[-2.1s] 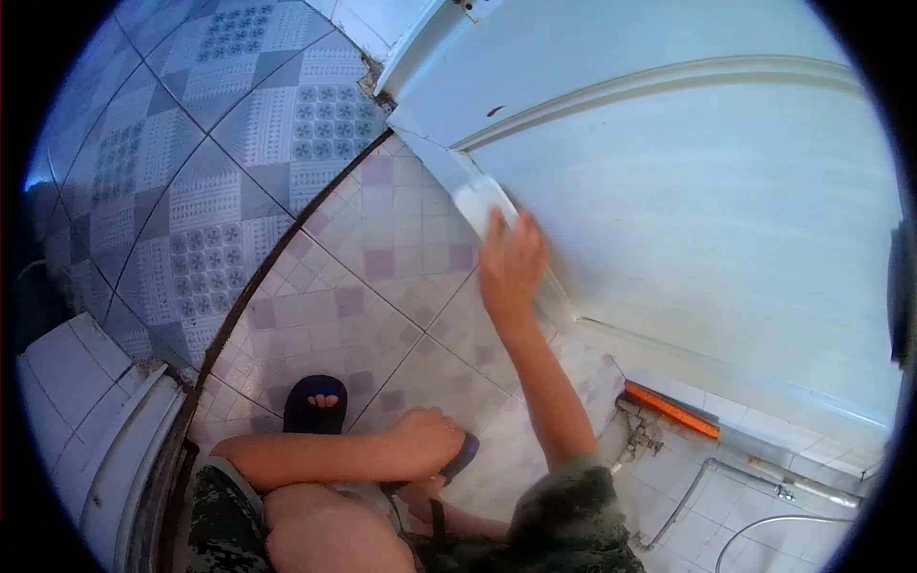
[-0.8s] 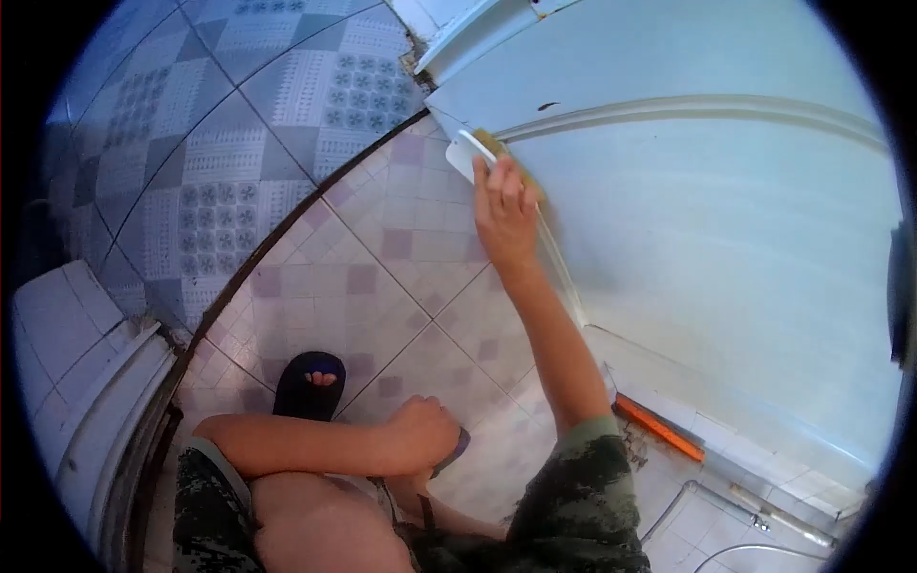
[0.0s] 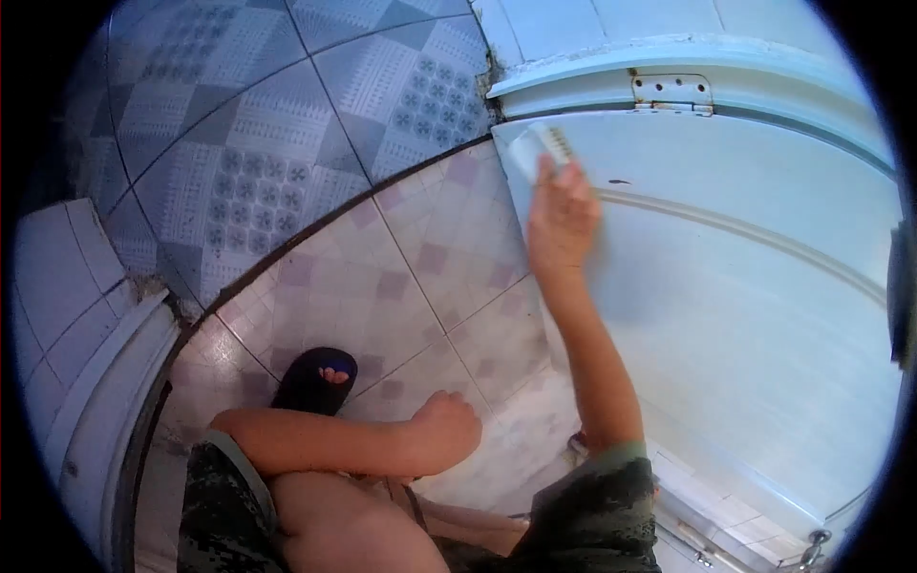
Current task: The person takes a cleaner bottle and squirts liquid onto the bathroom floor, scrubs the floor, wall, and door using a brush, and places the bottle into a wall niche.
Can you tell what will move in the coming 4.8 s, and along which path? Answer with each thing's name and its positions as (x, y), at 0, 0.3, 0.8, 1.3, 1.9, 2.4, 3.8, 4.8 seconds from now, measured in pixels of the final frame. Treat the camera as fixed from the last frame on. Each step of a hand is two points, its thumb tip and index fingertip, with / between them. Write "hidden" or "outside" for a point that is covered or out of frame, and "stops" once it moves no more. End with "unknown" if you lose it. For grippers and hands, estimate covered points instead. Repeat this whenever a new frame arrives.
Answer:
white scrub brush: (550, 160) (530, 181) (541, 195) (555, 312) (589, 322) (581, 326) (573, 341) (569, 366)
left hand: (438, 444)/(451, 428) (433, 460)/(455, 440) (442, 476)/(452, 462) (436, 468)/(444, 452) (449, 472)/(443, 441) (444, 450)/(451, 437) (434, 449)/(440, 438) (427, 442)/(431, 434)
right hand: (549, 195)/(554, 160) (527, 203)/(525, 170) (537, 222)/(536, 187) (546, 330)/(546, 305) (583, 335)/(586, 317) (576, 338)/(583, 321) (544, 329)/(582, 346) (551, 366)/(577, 380)

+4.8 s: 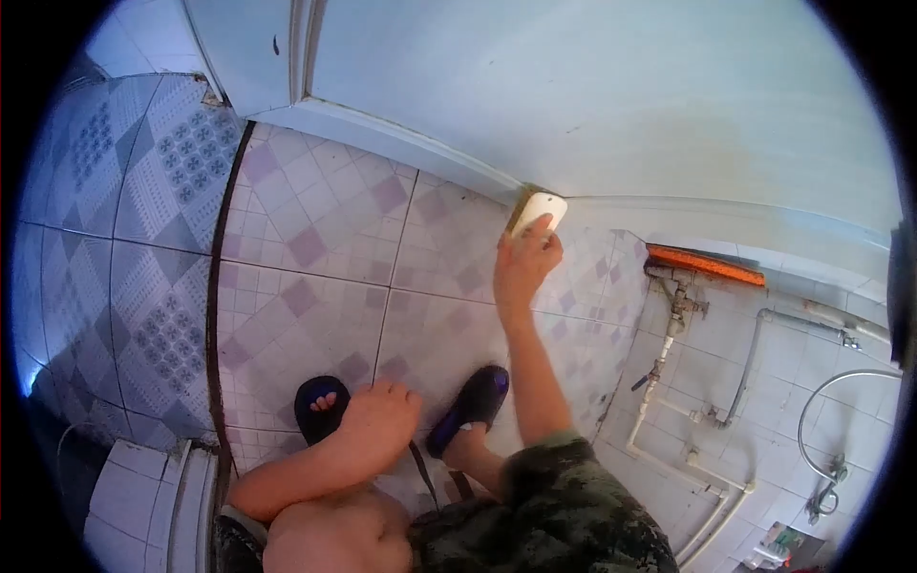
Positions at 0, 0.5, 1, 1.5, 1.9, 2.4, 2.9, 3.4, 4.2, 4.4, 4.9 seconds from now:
white scrub brush: (534, 218) (400, 306) (612, 340) (552, 334) (575, 341) (544, 230) (461, 183) (471, 189) (418, 166) (456, 183) (428, 176)
left hand: (399, 422)/(399, 410) (405, 428)/(405, 412) (404, 419)/(405, 407) (395, 421)/(391, 410) (434, 420)/(432, 404) (426, 439)/(422, 425) (431, 454)/(427, 439) (423, 454)/(432, 439) (320, 322)/(310, 285) (345, 332)/(338, 290) (297, 326)/(284, 287)
right hand: (510, 236)/(559, 225) (408, 337)/(407, 297) (606, 360)/(621, 327) (534, 350)/(557, 331) (557, 350)/(579, 338) (520, 263)/(563, 224) (434, 214)/(495, 181) (444, 216)/(499, 180) (393, 197)/(454, 157) (420, 204)/(486, 175) (384, 188)/(458, 163)

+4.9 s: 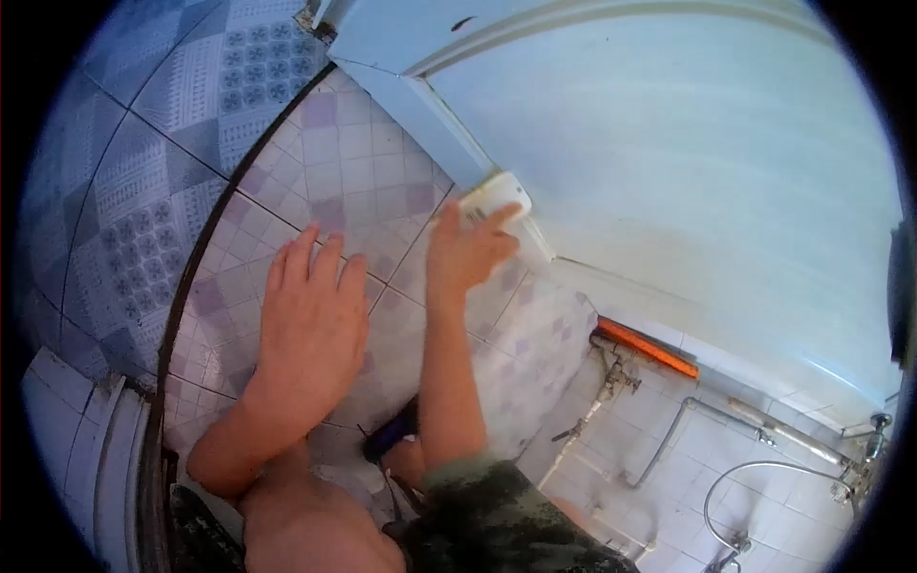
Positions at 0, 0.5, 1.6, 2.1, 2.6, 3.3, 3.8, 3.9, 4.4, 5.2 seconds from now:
white scrub brush: (490, 203) (454, 151) (444, 168) (505, 300) (520, 365) (522, 312) (466, 286) (459, 284) (460, 276) (492, 248)
white panel door: (659, 143) (659, 143) (659, 143) (659, 143) (659, 143) (819, 217) hidden hidden hidden hidden
left hand: (347, 299)/(351, 254) (336, 303)/(337, 261) (387, 338)/(399, 302) (442, 347)/(463, 315) (650, 386)/(655, 376) (693, 388)/(703, 378) (582, 542)/(598, 534) (554, 568)/(568, 564) unknown
right hand: (447, 196)/(519, 203) (410, 160)/(488, 150) (423, 185)/(495, 172) (528, 327)/(547, 298) (558, 408)/(572, 381) (550, 361)/(574, 337) (509, 344)/(527, 304) (501, 342)/(518, 300) (496, 339)/(515, 295) (496, 282)/(517, 251)

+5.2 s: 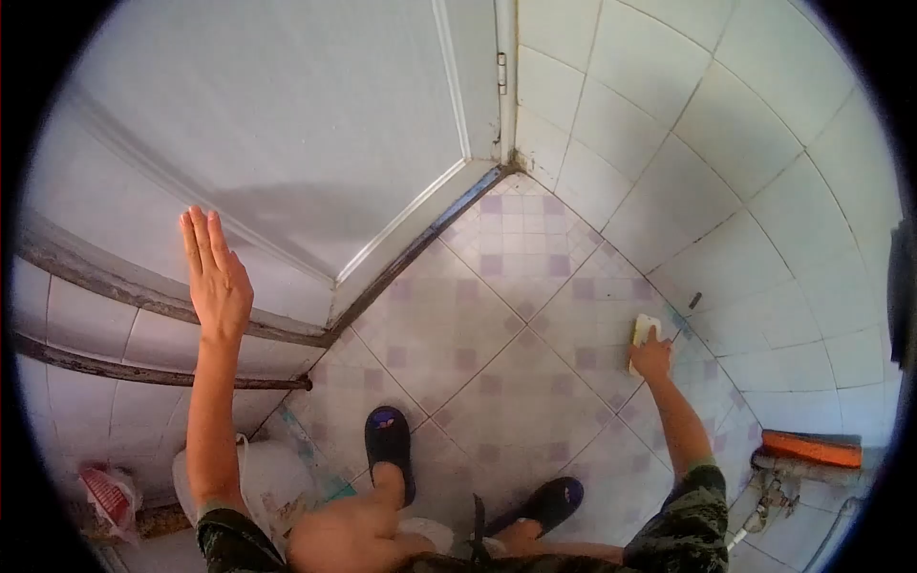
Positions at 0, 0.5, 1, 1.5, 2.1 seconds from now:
white scrub brush: (645, 344) (550, 340) (653, 460) (653, 460) hidden
white panel door: (287, 129) (313, 109) (313, 109) hidden hidden
left hand: (223, 253)/(210, 209) (249, 282)/(229, 246) (522, 271)/(576, 213) (706, 484)/(748, 448) (788, 555)/(804, 531)
right hand: (630, 350)/(650, 323) (548, 362)/(555, 329) (658, 507)/(659, 505) outside unknown

